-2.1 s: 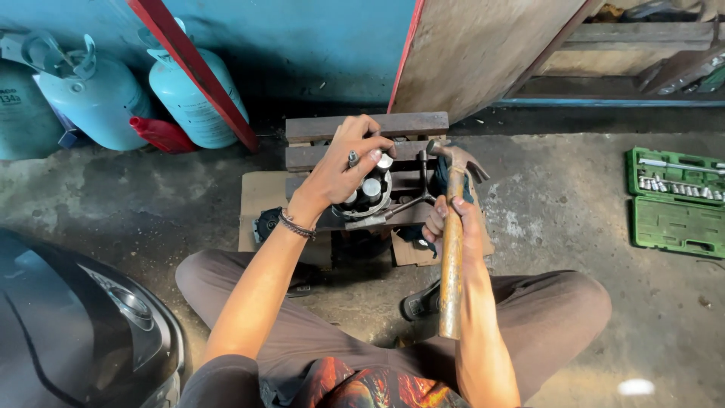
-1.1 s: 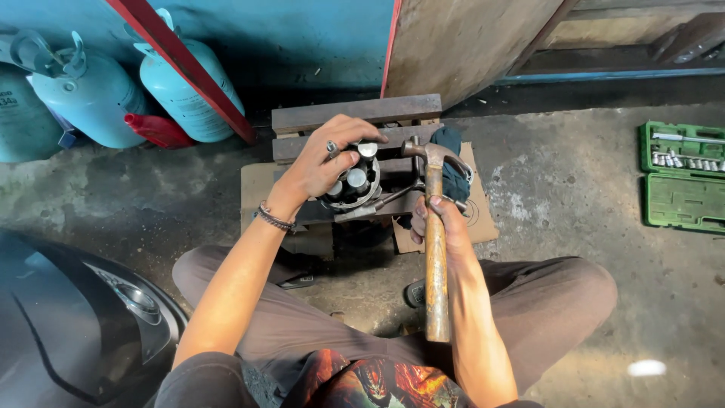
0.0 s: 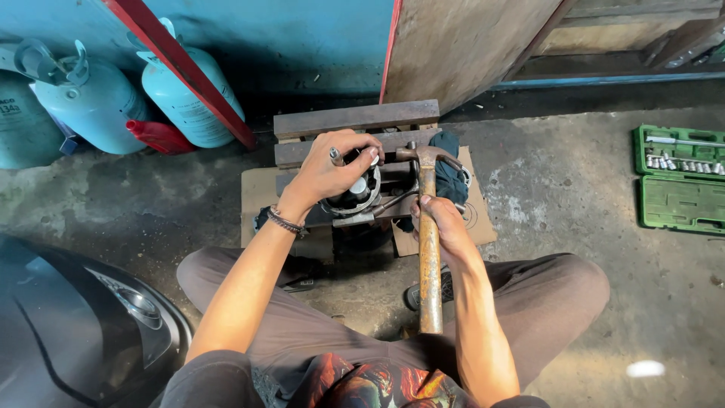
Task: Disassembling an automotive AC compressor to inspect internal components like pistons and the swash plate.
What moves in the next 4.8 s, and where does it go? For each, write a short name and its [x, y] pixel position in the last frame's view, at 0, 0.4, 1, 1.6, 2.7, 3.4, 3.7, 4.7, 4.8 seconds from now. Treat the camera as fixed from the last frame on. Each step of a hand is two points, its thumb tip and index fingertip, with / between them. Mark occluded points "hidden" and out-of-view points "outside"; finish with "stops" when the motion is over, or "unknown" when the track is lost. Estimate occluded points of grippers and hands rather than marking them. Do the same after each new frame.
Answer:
claw hammer with wooden handle: [428, 224] [431, 205] [434, 189] stops
AC compressor body with pistons: [352, 184] [350, 183] [340, 179] stops
left hand: [376, 152]/[380, 155] [370, 152]/[380, 148] [341, 205]/[322, 140] [355, 198]/[317, 139] [354, 200]/[323, 158] [355, 199]/[322, 161] [356, 198]/[324, 161] [354, 201]/[321, 157] [353, 202]/[319, 156]
right hand: [422, 198]/[419, 214] [429, 188]/[435, 209] [427, 169]/[442, 185] [421, 176]/[441, 183] [370, 196]/[366, 173] [368, 206]/[366, 172] [364, 206]/[366, 168] [391, 167]/[389, 161] [395, 157]/[389, 156]

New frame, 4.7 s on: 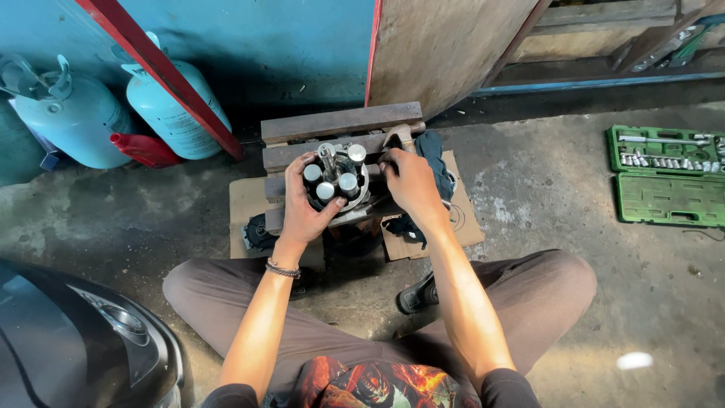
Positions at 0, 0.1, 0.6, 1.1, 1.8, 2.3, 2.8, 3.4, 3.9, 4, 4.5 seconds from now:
left hand: [350, 201]/[316, 159] [349, 202]/[315, 158] [314, 189]/[302, 131] [333, 171]/[336, 131] [357, 209]/[336, 138] [323, 201]/[312, 186] [315, 194]/[323, 193] [334, 189]/[321, 201] [335, 188]/[328, 202] [332, 187]/[327, 201] [333, 185]/[326, 195]
right hand: [384, 168]/[382, 163] [387, 158]/[381, 157] [365, 98]/[358, 94] [345, 123]/[339, 122] [381, 122]/[375, 116] [371, 184]/[365, 179] [365, 174]/[361, 192] [361, 178]/[356, 197] [361, 177]/[359, 196] [361, 177]/[359, 197] [391, 144]/[384, 148]

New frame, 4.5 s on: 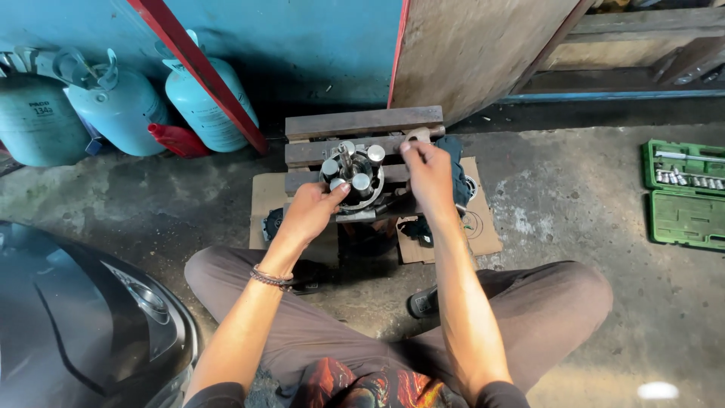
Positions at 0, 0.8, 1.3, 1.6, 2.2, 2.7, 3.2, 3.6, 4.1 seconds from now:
left hand: [348, 185]/[340, 195] [356, 194]/[314, 143] [371, 214]/[355, 143] [361, 210]/[357, 140] [357, 210]/[354, 145] [366, 216]/[358, 135] [368, 180]/[315, 134] [307, 190]/[379, 161] [369, 162]/[376, 151]
right hand: [408, 148]/[400, 152] [392, 103]/[382, 104] [365, 103]/[356, 105] [358, 107]/[351, 110] [356, 111]/[352, 114] [361, 108]/[356, 112] [407, 111]/[396, 113] [412, 167]/[409, 160] [402, 175]/[397, 165]

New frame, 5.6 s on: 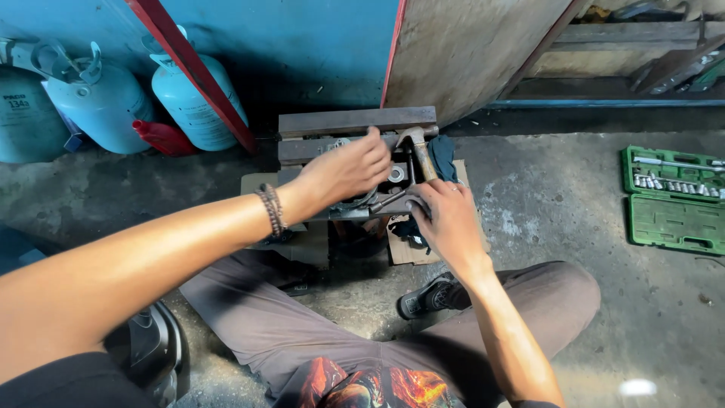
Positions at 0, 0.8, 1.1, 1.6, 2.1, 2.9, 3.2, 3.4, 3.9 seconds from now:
AC compressor body with pistons: [349, 187] [347, 185] [346, 181] [337, 177] [327, 171] [316, 171] [315, 172] [314, 175] [331, 174]
left hand: [370, 167]/[381, 163] [360, 153]/[368, 151] [351, 149]/[354, 149] [316, 136]/[340, 135] [299, 137]/[323, 129] [271, 143]/[297, 128] [272, 146]/[294, 132] [272, 156]/[296, 137] [303, 154]/[301, 131]
right hand: [411, 206]/[409, 193] [404, 230]/[403, 223] [402, 232]/[402, 226] [398, 236]/[398, 231] [392, 241]/[389, 237] [308, 216]/[333, 177] [307, 217]/[327, 189] [311, 219]/[332, 191] [310, 232]/[379, 188]

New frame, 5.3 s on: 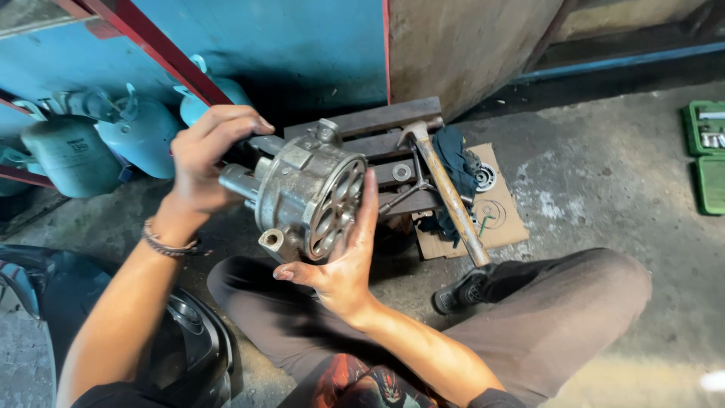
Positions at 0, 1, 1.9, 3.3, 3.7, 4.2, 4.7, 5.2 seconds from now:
AC compressor body with pistons: [304, 190] [313, 200] [315, 208] [322, 202] [322, 201] [327, 195] [364, 165] [413, 169]
left hand: [275, 163]/[261, 126] [292, 175]/[279, 134] [296, 167]/[282, 132] [300, 163]/[287, 127] [302, 165]/[291, 129] [303, 164]/[296, 125] [312, 139]/[332, 100] [354, 155]/[374, 122]
right hand: [280, 273]/[366, 171] [284, 279]/[376, 176] [276, 293]/[391, 182] [289, 283]/[394, 176] [293, 283]/[395, 176] [306, 278]/[395, 172] [397, 220]/[379, 169] [474, 185]/[418, 160]

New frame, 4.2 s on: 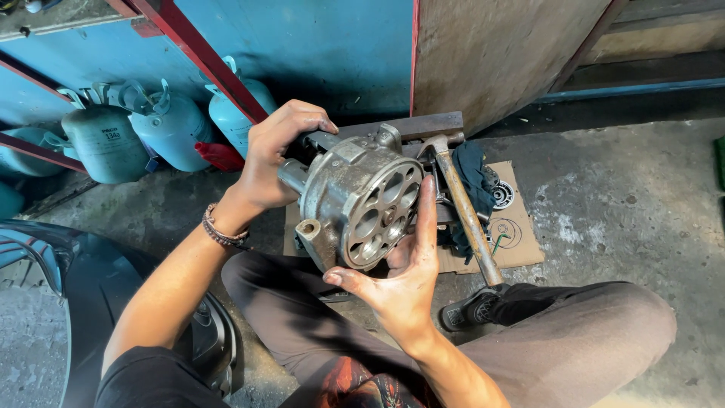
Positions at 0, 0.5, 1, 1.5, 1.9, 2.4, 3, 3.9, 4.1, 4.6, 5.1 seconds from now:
AC compressor body with pistons: [355, 199] [393, 172] [439, 178] [454, 174] [463, 174] [463, 180] [490, 181] [696, 192] [668, 193] [600, 207] [557, 223]
left hand: [332, 167]/[329, 129] [344, 144]/[368, 107] [382, 161]/[404, 130] [437, 125]/[482, 115] [455, 203]/[442, 144] [443, 205]/[457, 173] [470, 205]/[485, 174] outside outside/[706, 157] [659, 146]/[630, 172] [611, 187]/[597, 198]
right hand: [329, 280]/[424, 181] [421, 229]/[405, 176] [501, 198]/[445, 170] [523, 196]/[456, 155] [523, 196]/[473, 158] [512, 198]/[473, 166] [548, 199]/[509, 162] [699, 214]/[655, 185] [687, 198]/[609, 174] [606, 201]/[577, 205] [546, 233]/[544, 228]

